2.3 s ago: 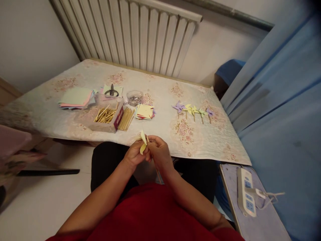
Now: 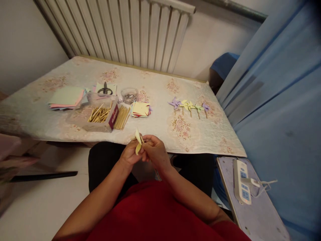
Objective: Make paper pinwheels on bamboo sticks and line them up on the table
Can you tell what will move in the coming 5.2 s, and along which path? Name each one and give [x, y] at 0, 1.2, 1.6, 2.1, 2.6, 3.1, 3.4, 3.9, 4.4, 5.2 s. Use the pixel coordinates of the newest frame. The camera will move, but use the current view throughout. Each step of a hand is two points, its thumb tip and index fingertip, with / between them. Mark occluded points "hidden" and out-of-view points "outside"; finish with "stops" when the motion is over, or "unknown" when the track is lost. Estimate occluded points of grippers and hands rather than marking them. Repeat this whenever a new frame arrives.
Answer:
large yellow paper pinwheel on a bamboo stick: [139, 142] [139, 142] [139, 142] [137, 144] [142, 152] [142, 151] stops
left hand: [144, 139]/[143, 145] [143, 140]/[142, 143] [142, 140]/[143, 142] [141, 141]/[142, 145] [143, 150]/[142, 151] [145, 147]/[144, 150] [144, 146]/[144, 149] [142, 144]/[142, 148] stops
right hand: [142, 145]/[141, 139] [142, 143]/[142, 140] [141, 144]/[142, 140] [142, 145]/[143, 141] [146, 144]/[147, 144] [144, 145]/[145, 145] stops

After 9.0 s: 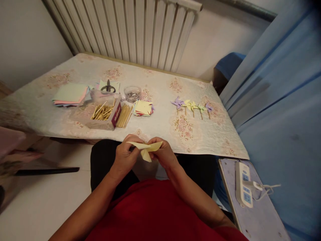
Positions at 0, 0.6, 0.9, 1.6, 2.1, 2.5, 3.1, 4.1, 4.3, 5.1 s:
large yellow paper pinwheel on a bamboo stick: [145, 148] [145, 149] [145, 150] [144, 151] [142, 142] [147, 134] [157, 115] stops
left hand: [144, 144]/[144, 144] [142, 145]/[146, 145] [142, 146]/[146, 147] [142, 145]/[144, 150] [141, 141]/[138, 139] [147, 131]/[142, 132] [149, 114]/[153, 118] [152, 114]/[152, 114] stops
right hand: [147, 147]/[148, 146] [149, 150]/[149, 148] [150, 150]/[149, 149] [150, 151]/[147, 152] [157, 150]/[154, 150] [164, 145]/[163, 148] [166, 130]/[164, 133] [162, 129]/[162, 131] stops

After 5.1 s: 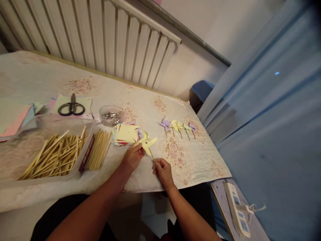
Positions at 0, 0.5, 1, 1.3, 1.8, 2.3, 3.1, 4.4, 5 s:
left hand: [143, 144]/[142, 143] [146, 146]/[146, 148] [150, 155]/[148, 156] [157, 159]/[156, 163] [158, 160]/[155, 163] [158, 160]/[154, 164] stops

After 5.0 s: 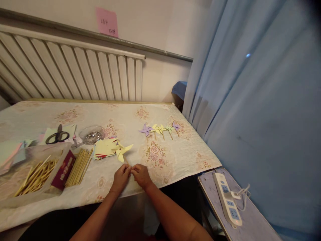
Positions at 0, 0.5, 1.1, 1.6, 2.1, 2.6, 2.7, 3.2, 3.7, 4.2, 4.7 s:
right hand: [132, 171]/[131, 173] [147, 160]/[146, 155] [144, 153]/[146, 146] [146, 151]/[148, 144] [153, 149]/[154, 144] stops

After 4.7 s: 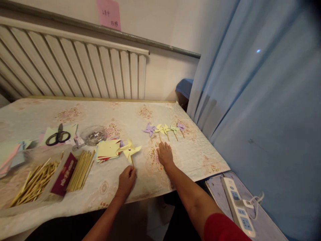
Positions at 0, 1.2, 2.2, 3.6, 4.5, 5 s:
right hand: [158, 149]/[159, 144] [151, 154]/[150, 147] [162, 150]/[163, 145] [172, 145]/[172, 142] [176, 144]/[176, 141] [181, 142]/[180, 139]

